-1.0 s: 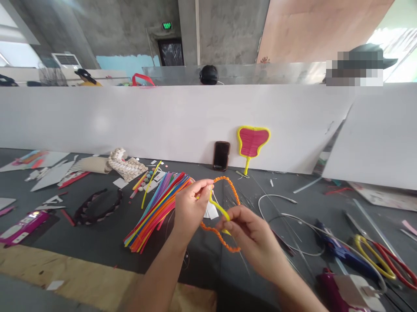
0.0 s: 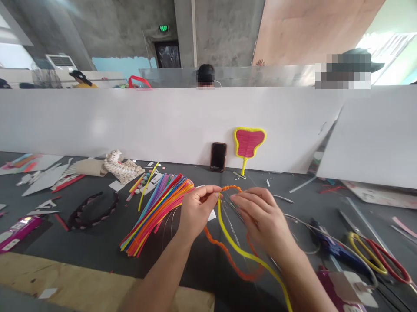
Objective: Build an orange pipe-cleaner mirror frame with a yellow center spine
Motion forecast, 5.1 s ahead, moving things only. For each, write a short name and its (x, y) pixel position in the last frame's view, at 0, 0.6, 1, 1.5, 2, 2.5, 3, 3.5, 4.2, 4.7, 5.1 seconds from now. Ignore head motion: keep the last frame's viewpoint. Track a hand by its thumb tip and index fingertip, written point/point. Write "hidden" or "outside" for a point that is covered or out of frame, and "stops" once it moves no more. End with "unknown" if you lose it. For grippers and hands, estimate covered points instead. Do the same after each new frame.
orange pipe-cleaner frame: (233, 232) (240, 224) (244, 224) (248, 213) (226, 208) (226, 217) (258, 215) (266, 234) (245, 220) (228, 204) (242, 217)
yellow pipe cleaner: (248, 255) (280, 219) (303, 230) (292, 207) (262, 185) (237, 186) (260, 186) (245, 184) (201, 184) (168, 184) (206, 195)
thin metal wire spine: (238, 243) hidden hidden hidden (248, 231) (252, 258) (285, 233) (280, 234) (256, 219) (234, 197) (245, 213)
left hand: (219, 193)/(222, 190) (227, 197)/(229, 193) (231, 200)/(236, 196) (237, 204)/(236, 200) (211, 187)/(202, 185) (201, 184)/(197, 180) (221, 193)/(215, 191) (228, 226)/(225, 223) (216, 222)/(213, 221) (199, 214)/(197, 213) (209, 219)/(207, 219)
right hand: (241, 210)/(231, 202) (233, 206)/(226, 205) (239, 201)/(234, 204) (239, 199)/(236, 205) (255, 198)/(252, 203) (245, 196)/(242, 194) (235, 194)/(231, 192) (224, 217)/(230, 223) (217, 211)/(219, 212) (241, 189)/(241, 200) (219, 215)/(211, 211)

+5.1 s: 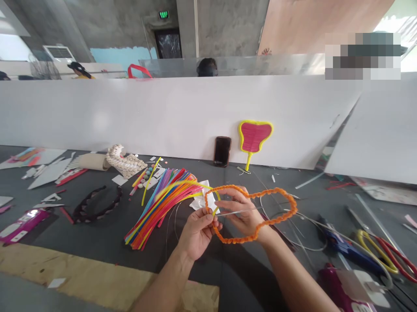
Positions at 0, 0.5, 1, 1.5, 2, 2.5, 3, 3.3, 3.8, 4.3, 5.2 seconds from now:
orange pipe-cleaner frame: (248, 213) (244, 209) (221, 192) (222, 194) (213, 190) (213, 190) (231, 205) (234, 207) (238, 209) (240, 212) (236, 209)
yellow pipe cleaner: (210, 191) (227, 193) (226, 201) (213, 186) (212, 226) (221, 200) (228, 226) (225, 241) (238, 241) (238, 246) (188, 240)
thin metal wire spine: (251, 209) (251, 204) (226, 183) (235, 187) (227, 181) (226, 181) (250, 202) (255, 205) (260, 199) (263, 204) (245, 201)
left hand: (214, 215)/(211, 215) (213, 211)/(209, 211) (202, 203)/(199, 203) (204, 205)/(202, 204) (197, 201)/(195, 202) (197, 201)/(196, 200) (210, 208)/(207, 208) (213, 210)/(211, 211) (220, 219)/(215, 217) (220, 218)/(216, 217) (211, 213)/(207, 210)
right hand: (224, 211)/(216, 207) (221, 217)/(215, 216) (233, 199)/(228, 197) (222, 216)/(210, 200) (216, 234)/(212, 236) outside (237, 213)/(226, 215) (219, 222)/(215, 220) (227, 210)/(226, 215) (226, 209)/(229, 215) (231, 203)/(227, 199)

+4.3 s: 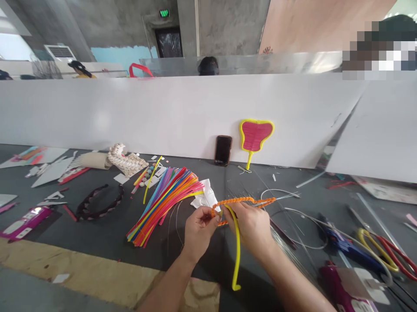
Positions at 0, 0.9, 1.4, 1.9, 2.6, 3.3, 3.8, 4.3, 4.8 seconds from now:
orange pipe-cleaner frame: (241, 210) (237, 207) (239, 207) (226, 197) (227, 197) (228, 200) (217, 192) (230, 202) (233, 203)
yellow pipe cleaner: (238, 243) (190, 237) (246, 203) (235, 206) (231, 192) (244, 199) (231, 183) (235, 179) (215, 172)
thin metal wire spine: (264, 202) (246, 199) (250, 201) (234, 189) (247, 191) (250, 193) (249, 192) (248, 191) (252, 194)
left hand: (221, 216)/(217, 215) (212, 210)/(208, 208) (213, 210)/(208, 209) (204, 203)/(200, 204) (209, 206)/(206, 206) (209, 206)/(203, 206) (202, 202)/(197, 203) (214, 209)/(209, 210) (217, 214)/(213, 213)
right hand: (227, 207)/(230, 213) (232, 201)/(228, 197) (218, 202)/(220, 208) (220, 212)/(218, 212) (221, 219)/(210, 206) (242, 198)/(241, 205) (225, 216)/(216, 213) (219, 210)/(216, 211) (223, 206)/(223, 212)

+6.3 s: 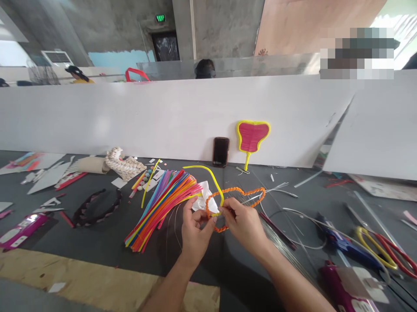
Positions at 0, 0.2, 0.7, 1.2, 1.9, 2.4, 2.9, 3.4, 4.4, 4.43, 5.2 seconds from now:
orange pipe-cleaner frame: (233, 207) (233, 208) (230, 209) (223, 211) (214, 202) (217, 199) (238, 217) (225, 207) (215, 198) (216, 199) (207, 196)
yellow pipe cleaner: (212, 174) (212, 173) (207, 179) (213, 180) (197, 175) (198, 182) (214, 193) (208, 196) (209, 193) (211, 194) (213, 263)
thin metal wire spine: (253, 198) (253, 197) (250, 198) (245, 206) (234, 190) (231, 182) (256, 203) (252, 186) (227, 189) (230, 191) (221, 189)
left hand: (215, 217)/(198, 199) (215, 217)/(198, 199) (218, 218)/(197, 196) (211, 213)/(194, 198) (204, 209)/(193, 200) (202, 205)/(198, 203) (216, 214)/(211, 206) (209, 210)/(203, 204) (203, 205)/(194, 204) (204, 206)/(195, 204) (199, 204)/(190, 205)
right hand: (224, 207)/(222, 211) (224, 207)/(222, 212) (220, 209)/(219, 212) (224, 207)/(221, 209) (218, 218)/(210, 199) (238, 203)/(236, 209) (223, 212)/(210, 203) (220, 212)/(218, 213) (223, 219)/(213, 205) (222, 220)/(212, 204) (218, 268)/(215, 278)

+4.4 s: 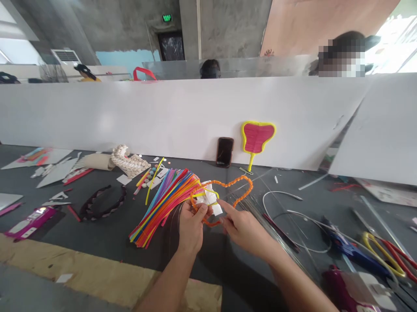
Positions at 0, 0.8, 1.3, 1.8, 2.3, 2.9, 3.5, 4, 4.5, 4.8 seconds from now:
orange pipe-cleaner frame: (220, 198) (212, 195) (226, 204) (227, 206) (235, 214) (219, 201) (247, 224) (218, 196) stops
yellow pipe cleaner: (215, 193) (217, 261) (219, 218) (236, 262) (237, 254) (217, 236) (227, 262) (238, 200) (223, 184) (226, 181)
thin metal wire spine: (235, 191) (225, 188) (242, 196) (246, 199) (268, 205) (234, 190) (256, 221) (230, 185) (233, 190) (232, 190)
left hand: (209, 204)/(199, 202) (203, 202)/(194, 204) (212, 206)/(203, 204) (214, 208)/(204, 206) (222, 215)/(213, 213) (206, 204)/(197, 203) (223, 216)/(214, 209) (204, 204)/(193, 202) (208, 204)/(197, 202) (211, 208)/(200, 204)
right hand: (226, 219)/(216, 203) (223, 265)/(219, 275) (228, 219)/(213, 213) (223, 219)/(214, 219) (229, 209)/(229, 213) (238, 204)/(240, 207) (222, 213)/(221, 215) (227, 200)/(232, 209) (224, 216)/(216, 206) (218, 218)/(214, 197)

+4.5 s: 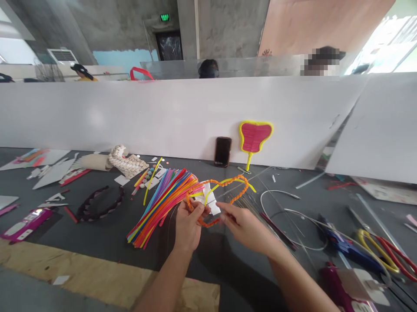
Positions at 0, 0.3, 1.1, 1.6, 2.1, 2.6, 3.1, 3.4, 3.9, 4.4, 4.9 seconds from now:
orange pipe-cleaner frame: (216, 198) (217, 198) (214, 195) (212, 194) (229, 209) (230, 211) (231, 214) (237, 221) (234, 218) (217, 200) (208, 196)
yellow pipe cleaner: (220, 184) (224, 181) (222, 210) (209, 179) (230, 189) (228, 190) (224, 191) (232, 196) (220, 193) (229, 200) (194, 180)
thin metal wire spine: (230, 190) (230, 189) (226, 190) (220, 178) (243, 192) (247, 196) (247, 199) (253, 206) (250, 201) (229, 185) (223, 181)
left hand: (206, 204)/(195, 202) (208, 208)/(198, 204) (204, 204)/(193, 205) (200, 202)/(190, 204) (213, 211)/(205, 206) (217, 212)/(208, 207) (220, 215)/(211, 206) (218, 220)/(214, 209) (219, 220)/(212, 204) (208, 209)/(199, 198) (204, 204)/(192, 198)
right hand: (222, 216)/(213, 206) (215, 218)/(212, 197) (220, 213)/(222, 223) (242, 201)/(241, 189) (219, 220)/(215, 210) (218, 215)/(219, 215) (219, 206)/(219, 206) (229, 218)/(224, 215) (220, 207)/(225, 213) (226, 200)/(231, 208) (231, 196)/(227, 200)

